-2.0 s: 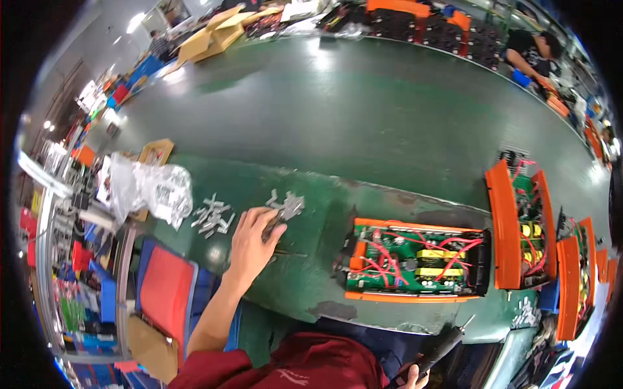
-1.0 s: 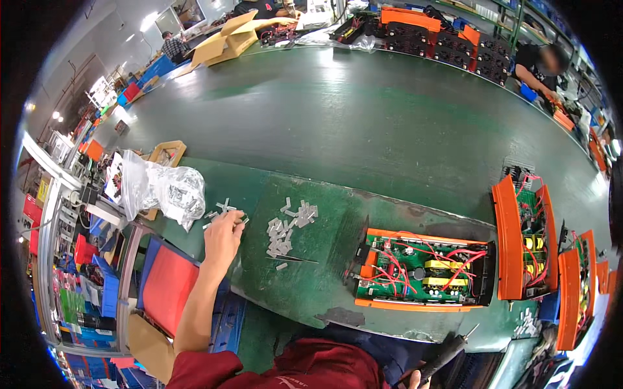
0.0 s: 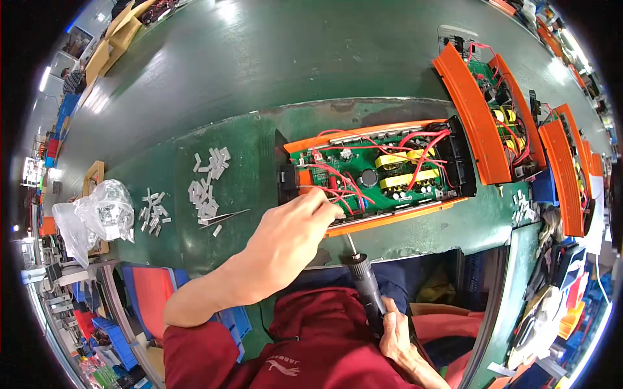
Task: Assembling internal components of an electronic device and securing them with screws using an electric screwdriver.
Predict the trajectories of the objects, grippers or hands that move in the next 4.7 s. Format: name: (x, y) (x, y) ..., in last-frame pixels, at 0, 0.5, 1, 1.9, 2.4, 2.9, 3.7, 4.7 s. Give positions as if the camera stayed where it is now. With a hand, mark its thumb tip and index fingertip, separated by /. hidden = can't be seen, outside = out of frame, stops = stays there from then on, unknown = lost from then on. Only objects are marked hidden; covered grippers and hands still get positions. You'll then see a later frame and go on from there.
black electric screwdriver: (369, 294) (366, 289) (360, 301) (371, 285) (385, 273) (384, 278) (390, 280) (382, 288)
small metal clamp strip: hidden hidden hidden hidden hidden hidden (166, 193) (337, 219)
left hand: (323, 226)/(333, 215) (330, 224)/(330, 215) (321, 234)/(338, 218) (324, 229)/(339, 213) (303, 219)/(314, 207) (288, 224)/(291, 218) (165, 197)/(163, 187) (318, 224)/(327, 214)
right hand: (385, 312)/(373, 301) (379, 311)/(372, 296) (390, 311)/(353, 322) (369, 333)/(373, 307) (385, 315)/(387, 291) (387, 322)/(387, 297) (391, 302)/(391, 290) (392, 309)/(378, 300)

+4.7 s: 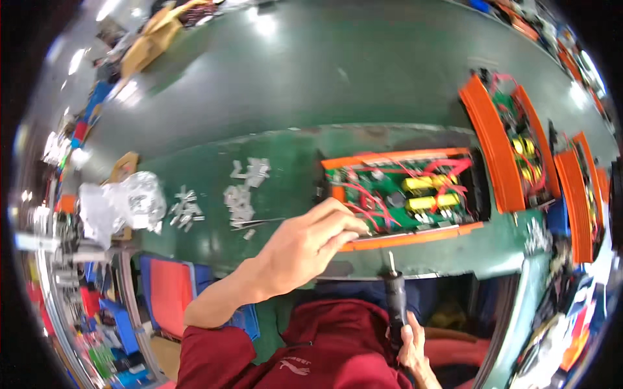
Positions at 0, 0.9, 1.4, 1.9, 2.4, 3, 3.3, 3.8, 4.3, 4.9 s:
open orange inverter with green circuit board: (404, 197) (404, 197) (404, 197) (404, 197) (426, 203) (402, 164) (407, 160) (390, 177) stops
black electric screwdriver: (396, 306) (400, 304) (402, 300) (399, 301) (423, 308) (494, 281) (514, 246) (483, 250) (468, 250) (468, 250)
metal tweezers: (257, 223) (257, 223) (257, 223) (257, 223) (257, 223) (257, 223) (257, 223) (262, 221) (267, 219) (273, 234)
left hand: (348, 237)/(357, 229) (379, 236)/(392, 226) (381, 234)/(393, 226) (380, 235)/(390, 228) (456, 209)/(474, 196) (412, 107)/(398, 90) (346, 122)/(327, 117) (281, 200)/(274, 191) (258, 228)/(254, 220) (276, 240)/(279, 241)
right hand: (404, 326)/(391, 318) (417, 324)/(385, 326) (413, 326)/(392, 314) (410, 323)/(382, 320) (428, 326)/(393, 328) (463, 296)/(478, 281) (474, 261)/(487, 246) (467, 230)/(481, 213) (457, 214)/(461, 205) (280, 173)/(271, 172)

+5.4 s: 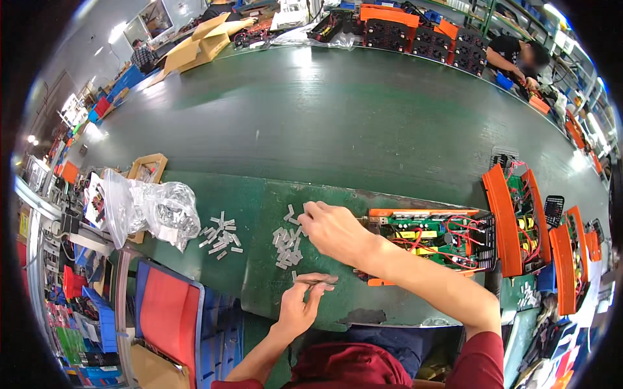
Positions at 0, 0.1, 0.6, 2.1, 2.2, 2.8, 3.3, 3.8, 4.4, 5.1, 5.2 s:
black electric screwdriver: (490, 301) (490, 301) (490, 301) (404, 335) (406, 333) (404, 332) stops
metal tweezers: (315, 281) (313, 280) (369, 270) (384, 273) (386, 275) (385, 280) (383, 280) (381, 279) (383, 276) (369, 278) (373, 284)
small metal clamp strip: hidden (307, 229) (408, 293) (403, 268) (405, 270) (405, 269) (405, 269) (402, 270) hidden hidden hidden
left hand: (318, 285)/(321, 281) (314, 283)/(318, 278) (373, 278)/(371, 265) (384, 274)/(390, 268) (386, 274)/(392, 268) (389, 279)/(396, 270) (388, 279)/(395, 270) (384, 281)/(390, 273) (388, 279)/(389, 275) (379, 285)/(392, 273) (376, 290)/(385, 274)
right hand: (314, 234)/(310, 227) (322, 244)/(317, 237) (414, 295)/(411, 289) (394, 365)/(394, 357) (404, 361)/(393, 354) (413, 354)/(384, 356) (419, 352)/(382, 357) (416, 352)/(380, 358) (412, 350)/(381, 353) (399, 354)/(381, 359) (400, 354)/(379, 361)

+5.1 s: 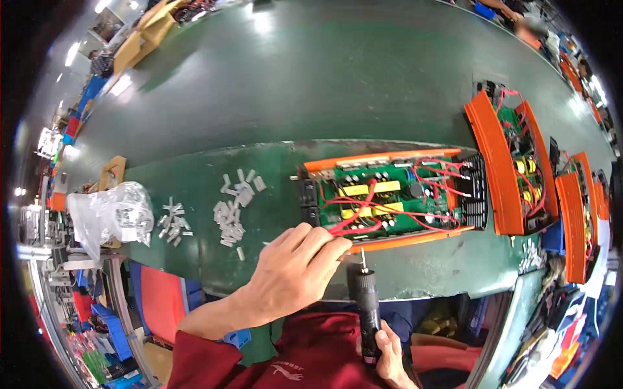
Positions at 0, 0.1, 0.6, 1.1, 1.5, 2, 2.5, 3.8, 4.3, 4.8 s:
black electric screwdriver: (368, 313) (368, 313) (368, 317) (367, 319) (380, 320) (403, 315) (404, 313) (395, 311) (393, 318) (395, 318)
metal tweezers: (311, 253) (326, 255) (330, 265) (321, 262) (320, 287) (262, 258) stops
left hand: (331, 259)/(342, 244) (334, 262)/(341, 243) (331, 263)/(340, 243) (331, 269)/(343, 247) (313, 271)/(327, 251) (267, 242)/(262, 220) (266, 186)/(264, 178) (389, 237)/(393, 229) (386, 240)/(382, 231) unknown
right hand: (378, 330)/(361, 334) (378, 331)/(360, 336) (391, 332)/(358, 332) (388, 327)/(353, 327) (399, 326)/(374, 341) (418, 325)/(397, 334) (418, 323)/(398, 335) (415, 328)/(391, 318) (420, 328)/(378, 334) (422, 327)/(381, 333)

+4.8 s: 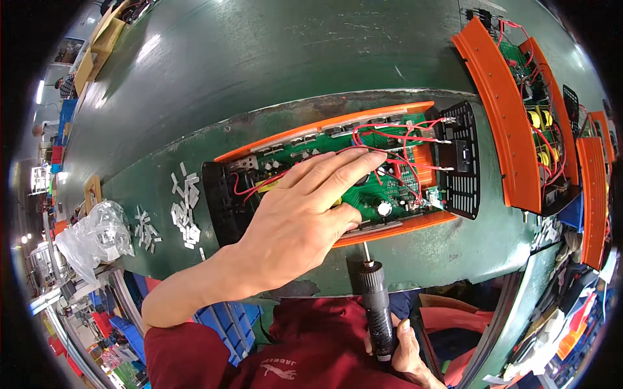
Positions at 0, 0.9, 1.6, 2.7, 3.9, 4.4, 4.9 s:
black electric screwdriver: (377, 307) (439, 284) (489, 231) stops
metal tweezers: (199, 271) (199, 271) (204, 263) (193, 254) (168, 268) (202, 278) (240, 270)
small metal clamp strip: hidden hidden hidden hidden (192, 241) (298, 250) (313, 250)
right hand: (407, 321)/(365, 321) (448, 304)/(432, 290) (473, 222)/(488, 197) (215, 173)/(218, 160) (199, 243)/(197, 230) (322, 265)/(308, 253) (342, 260)/(328, 249)

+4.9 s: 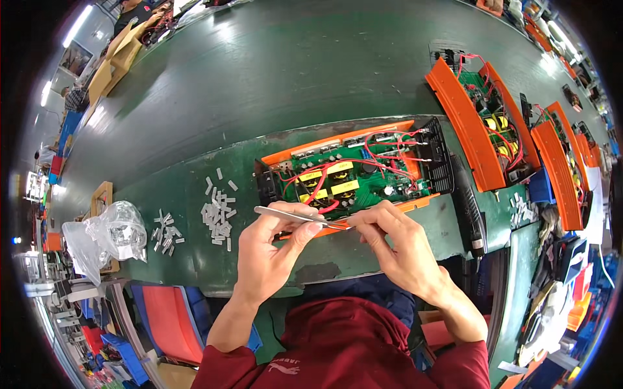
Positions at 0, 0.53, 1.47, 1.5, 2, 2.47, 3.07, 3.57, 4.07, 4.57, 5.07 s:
black electric screwdriver: (469, 208) (469, 208) (370, 297) (369, 297) (370, 297) (374, 298) (371, 283) (373, 295) (369, 299) (427, 303) (472, 212)
metal tweezers: (300, 217) (310, 226) (316, 232) (315, 232) (315, 233) (315, 232) (369, 233) (342, 242) (346, 255) (314, 259) (230, 262)
left hand: (313, 228)/(305, 211) (326, 227)/(320, 216) (329, 228)/(330, 213) (329, 228)/(330, 213) (329, 227)/(328, 215) (327, 226)/(326, 215) (368, 239)/(370, 229) (328, 243)/(331, 219) (324, 245)/(335, 219) (306, 241)/(307, 229) (226, 248)/(222, 249)
right hand: (363, 228)/(353, 220) (481, 228)/(495, 212) (393, 312)/(375, 304) (393, 311)/(375, 304) (399, 301)/(357, 312) (406, 297)/(355, 314) (377, 314)/(378, 320) (364, 321)/(361, 310) (388, 307)/(360, 313) (433, 298)/(415, 301) (473, 217)/(483, 207)

